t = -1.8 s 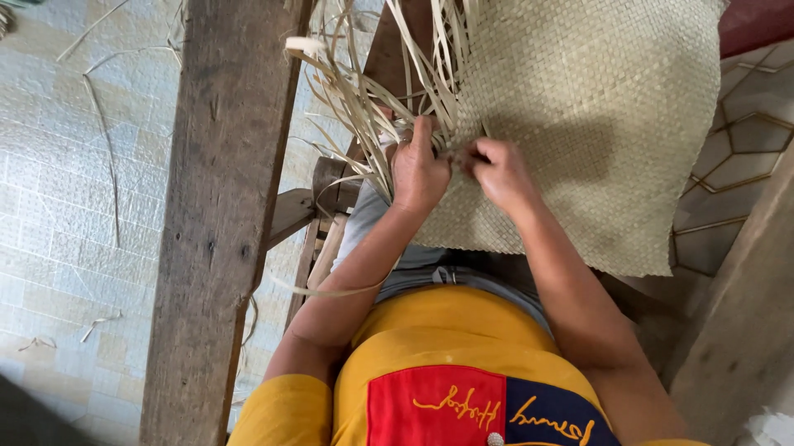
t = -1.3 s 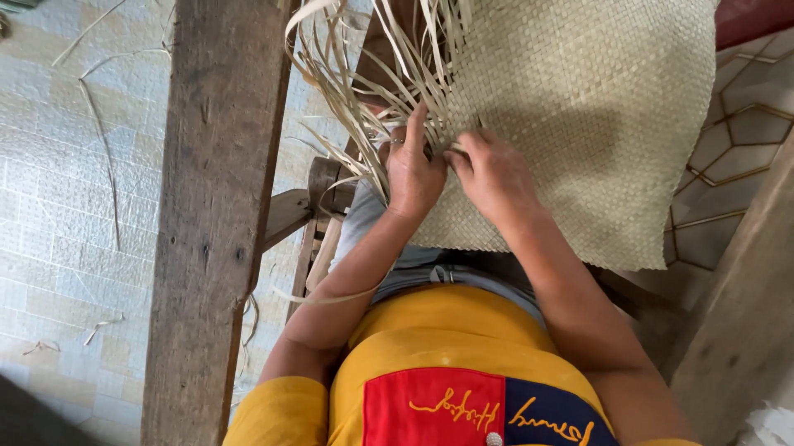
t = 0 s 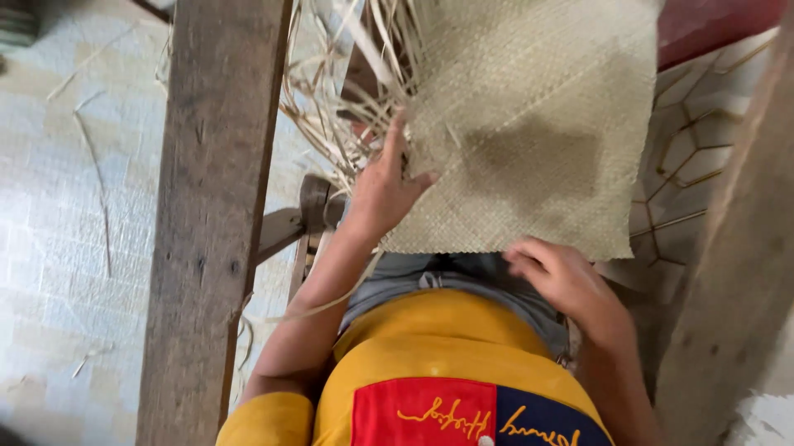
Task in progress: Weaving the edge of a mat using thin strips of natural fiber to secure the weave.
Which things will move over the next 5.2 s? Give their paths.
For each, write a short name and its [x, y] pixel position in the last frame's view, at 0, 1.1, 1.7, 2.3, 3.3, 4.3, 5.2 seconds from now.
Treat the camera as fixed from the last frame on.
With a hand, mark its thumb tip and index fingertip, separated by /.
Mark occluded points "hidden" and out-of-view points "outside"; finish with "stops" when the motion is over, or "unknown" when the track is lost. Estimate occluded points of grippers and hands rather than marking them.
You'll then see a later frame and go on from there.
woven straw mat with loose fiber strips: [521, 121] [503, 154] [508, 157] stops
left hand: [435, 176]/[398, 114] [378, 253]/[375, 243] [357, 249]/[366, 247] [374, 245]/[380, 239] stops
right hand: [518, 264]/[506, 256] [384, 243]/[379, 241] [365, 233]/[371, 237] [358, 225]/[374, 227] [379, 237]/[389, 230] [374, 212]/[371, 193] [396, 255]/[397, 250]

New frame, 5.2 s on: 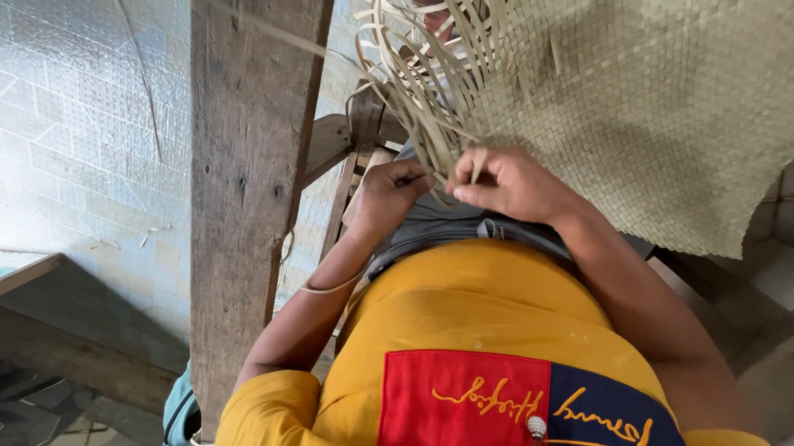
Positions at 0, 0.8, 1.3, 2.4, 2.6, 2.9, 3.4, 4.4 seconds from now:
woven straw mat with loose fiber strips: [639, 89] [656, 96] [659, 94] [660, 95] [660, 95] [662, 97] [666, 97] [681, 99]
left hand: [432, 180]/[431, 174] [446, 174]/[435, 171] [444, 179]/[428, 189] [454, 176]/[445, 176] [454, 174]/[444, 178] [460, 180]/[434, 192] [469, 175]/[441, 195] [463, 168]/[448, 180]
right hand: [453, 200]/[455, 193] [449, 159]/[446, 153] [421, 174]/[440, 172] [447, 168]/[452, 155] [445, 179]/[450, 171] [466, 197]/[474, 201] [457, 159]/[466, 160] [552, 216]/[531, 203]

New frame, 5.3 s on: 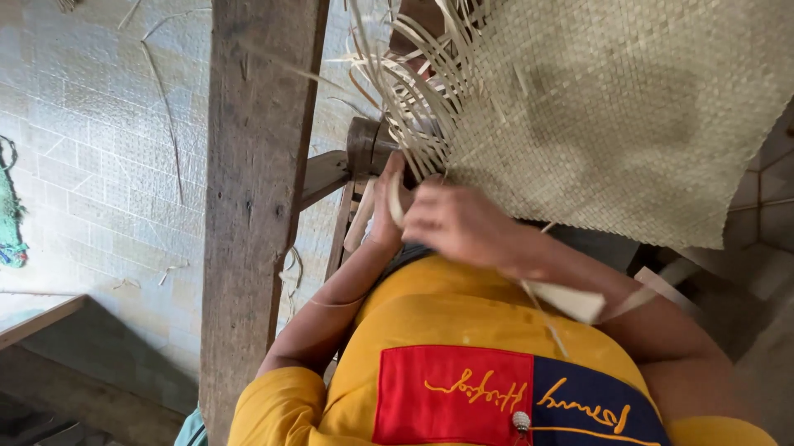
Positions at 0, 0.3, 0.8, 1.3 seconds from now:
left hand: [423, 171]/[418, 169] [410, 198]/[389, 196] [418, 194]/[415, 189] [415, 192]/[415, 189]
right hand: [406, 234]/[412, 236] [399, 263]/[389, 258] [449, 207]/[444, 210] [455, 239]/[476, 220]

